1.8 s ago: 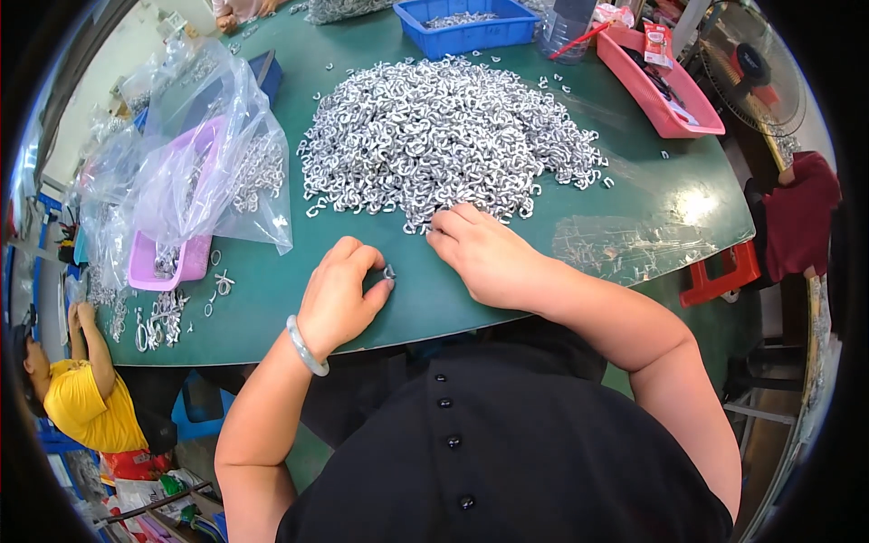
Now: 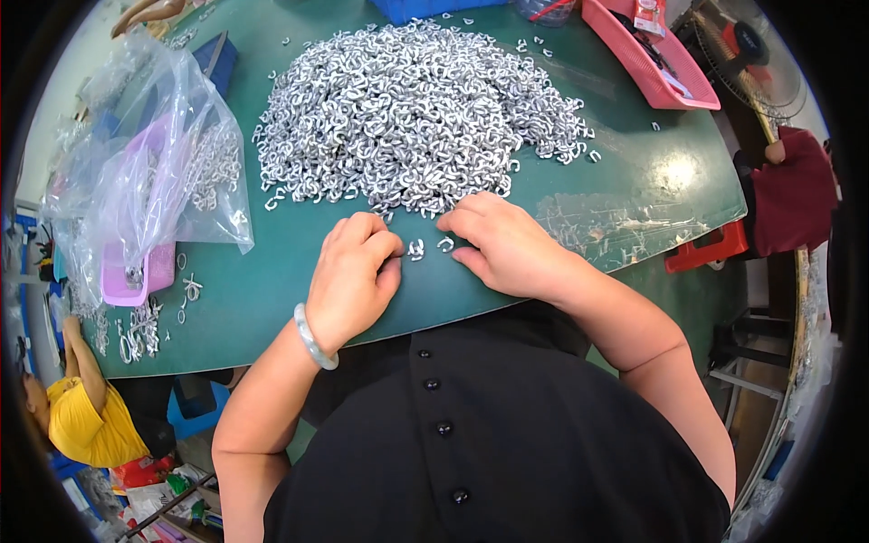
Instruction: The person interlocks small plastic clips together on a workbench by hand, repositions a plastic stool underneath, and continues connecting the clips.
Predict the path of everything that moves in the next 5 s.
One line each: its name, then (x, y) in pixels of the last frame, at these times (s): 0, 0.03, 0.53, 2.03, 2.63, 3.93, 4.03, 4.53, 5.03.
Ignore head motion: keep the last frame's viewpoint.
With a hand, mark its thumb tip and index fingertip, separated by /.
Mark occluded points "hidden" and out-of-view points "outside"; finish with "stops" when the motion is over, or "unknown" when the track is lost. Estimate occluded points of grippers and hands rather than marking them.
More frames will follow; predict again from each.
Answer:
small white U-shaped plastic clip: (445, 244) (445, 244) (433, 268) (430, 269) (430, 269) (430, 269) (430, 269) (430, 269) hidden
left hand: (390, 262)/(395, 244) (387, 263)/(392, 244) (325, 280)/(334, 261) (377, 238)/(369, 228) (365, 247)/(365, 237) (376, 245)/(378, 227) (374, 247)/(377, 230) (368, 246)/(369, 231) (366, 257)/(364, 243)
right hand: (457, 254)/(443, 226) (458, 255)/(444, 227) (440, 260)/(436, 248) (413, 235)/(402, 216) (427, 244)/(409, 226) (420, 238)/(411, 213) (418, 236)/(411, 213) (416, 244)/(421, 235) (406, 245)/(411, 242)

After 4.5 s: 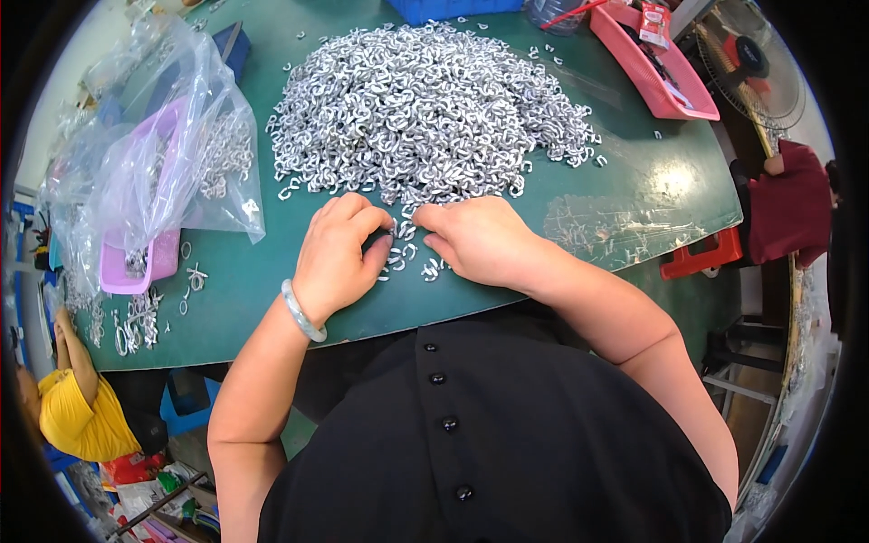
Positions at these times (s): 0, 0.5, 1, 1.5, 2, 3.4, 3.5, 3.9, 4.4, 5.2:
small white U-shaped plastic clip: hidden hidden hidden hidden (380, 222) (361, 230) (357, 222) (352, 233) (351, 243) (364, 234)
left hand: (383, 240)/(385, 224) (381, 251)/(380, 236) (383, 258)/(394, 245) (381, 204)/(372, 205) (368, 229)/(364, 230) (350, 229)/(347, 228) (348, 225)/(345, 224) (344, 224)/(342, 225) (344, 242)/(349, 225) (348, 226)/(375, 205)
right hand: (431, 239)/(435, 230) (421, 239)/(425, 237) (430, 235)/(417, 222) (441, 236)/(433, 230) (426, 246)/(428, 237) (472, 237)/(467, 230) (476, 236)/(469, 231) (479, 243)/(470, 232) (473, 249)/(469, 238) (444, 232)/(436, 228)

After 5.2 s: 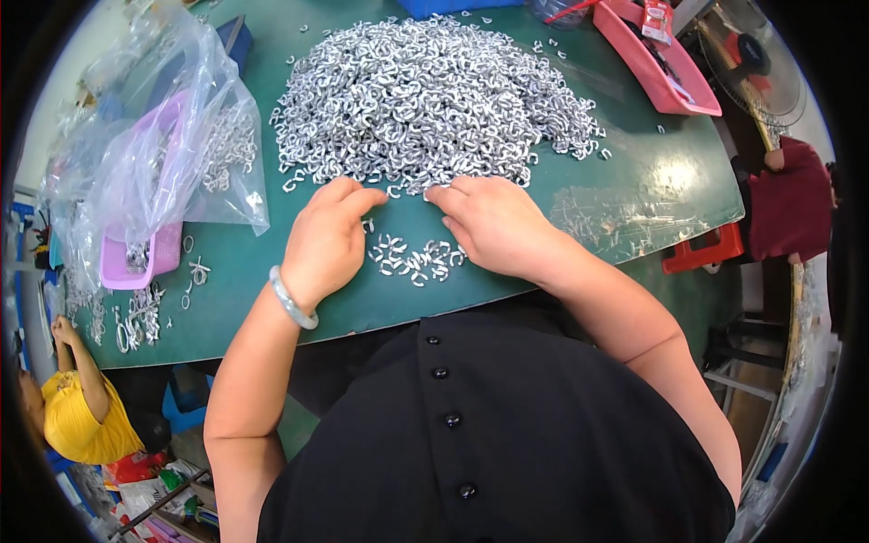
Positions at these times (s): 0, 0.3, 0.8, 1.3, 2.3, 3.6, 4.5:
small white U-shaped plastic clip: (394, 191) (383, 211) hidden hidden hidden hidden hidden
left hand: (352, 218)/(380, 197) (351, 219)/(378, 205) (383, 224)/(411, 214) (383, 220)/(398, 212) (417, 239)/(419, 230) (393, 222)/(392, 219) (403, 214)/(420, 202)
right hand: (449, 223)/(441, 219) (453, 222)/(439, 210) (459, 221)/(444, 208) (453, 225)/(440, 213) (457, 235)/(460, 231) (463, 214)/(459, 212) (464, 225)/(453, 222)

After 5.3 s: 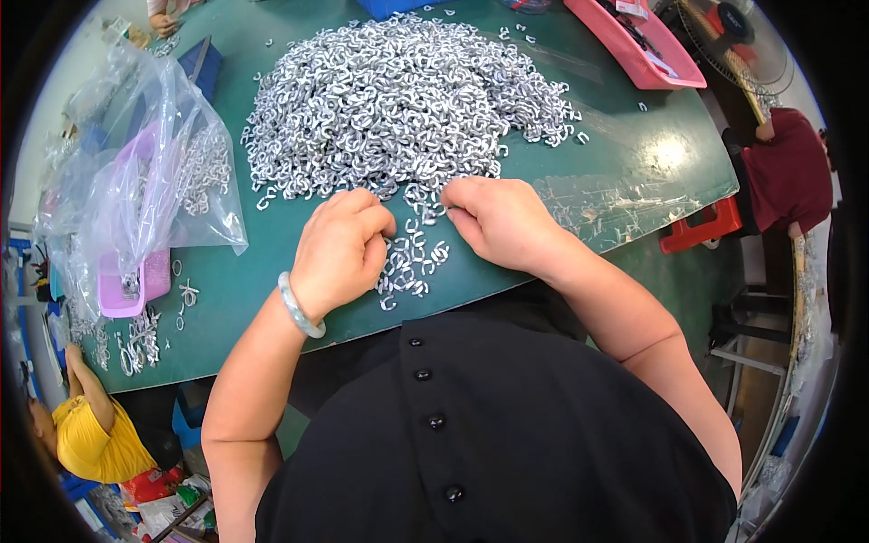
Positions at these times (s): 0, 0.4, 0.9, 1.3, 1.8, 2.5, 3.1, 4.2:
small white U-shaped plastic clip: hidden hidden hidden hidden hidden (424, 215) (425, 226) (418, 235)
left hand: (373, 235)/(392, 227) (376, 232)/(400, 223) (377, 235)/(399, 228) (372, 242)/(396, 234) (404, 235)/(413, 214) (416, 232)/(412, 228) (410, 230)/(412, 224) (404, 225)/(403, 229)
right hand: (453, 214)/(445, 208) (449, 227)/(442, 224) (451, 236)/(443, 234) (430, 227)/(433, 223) (439, 221)/(440, 219) (441, 226)/(440, 228) (440, 232)/(441, 227) (437, 234)/(437, 224)

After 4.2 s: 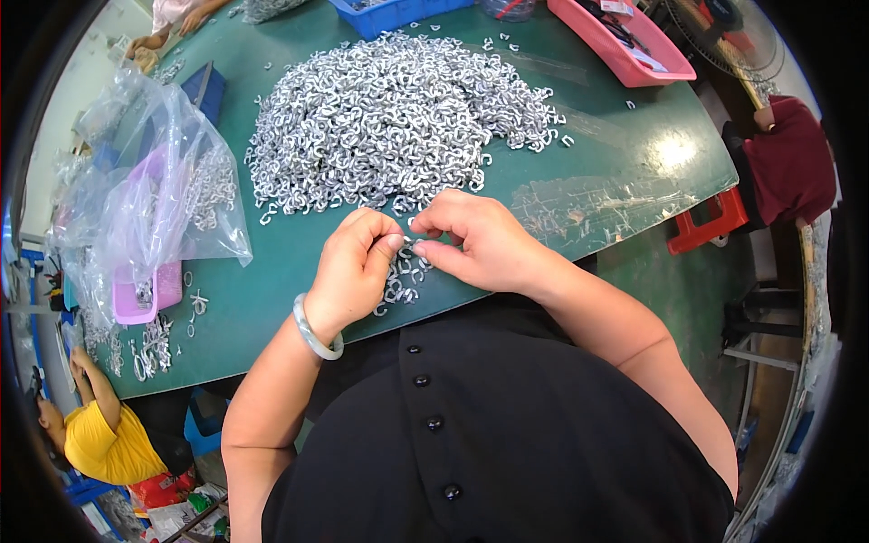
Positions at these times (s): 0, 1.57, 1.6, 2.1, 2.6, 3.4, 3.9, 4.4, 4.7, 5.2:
left hand: (395, 235)/(395, 239) (396, 254)/(401, 245) (396, 255)/(402, 246) (401, 263)/(409, 255) (403, 270)/(414, 259) (403, 280)/(406, 274) (400, 245)/(407, 225) (394, 223)/(388, 205) (387, 229)/(389, 217) (384, 239)/(399, 224)
right hand: (427, 242)/(426, 233) (422, 238)/(412, 232) (422, 239)/(414, 235) (423, 245)/(415, 247) (427, 248)/(420, 252) (453, 224)/(451, 222) (446, 231)/(438, 224) (432, 227)/(417, 216) (442, 230)/(432, 228) (447, 232)/(433, 227)

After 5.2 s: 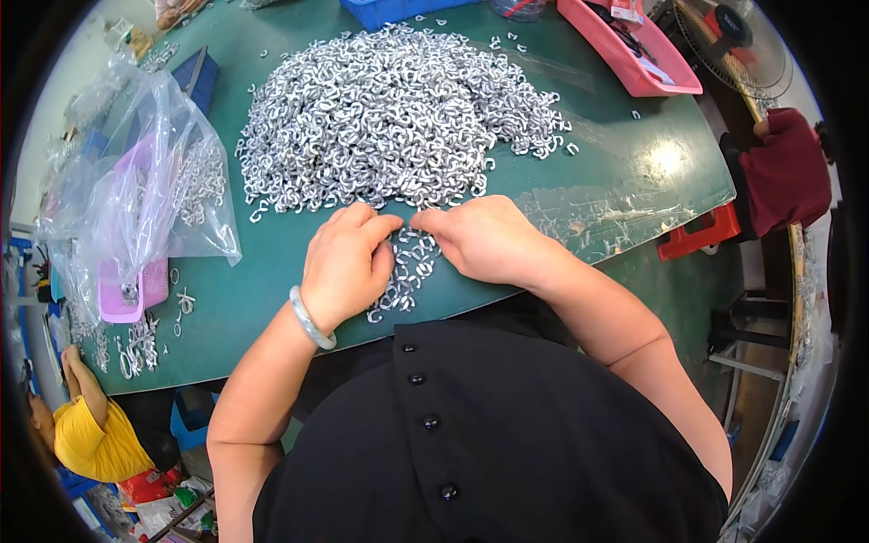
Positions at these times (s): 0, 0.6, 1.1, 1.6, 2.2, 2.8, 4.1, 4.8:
left hand: (379, 242)/(395, 226) (390, 232)/(414, 218) (395, 228)/(411, 218) (402, 231)/(402, 219) (412, 240)/(429, 236) (452, 233)/(445, 219) (443, 244)/(443, 225) (446, 249)/(450, 233)
right hand: (444, 236)/(430, 230) (457, 223)/(447, 216) (458, 226)/(455, 222) (449, 231)/(442, 226) (479, 220)/(467, 209) (482, 216)/(482, 211) (487, 250)/(490, 235) (498, 232)/(492, 222)

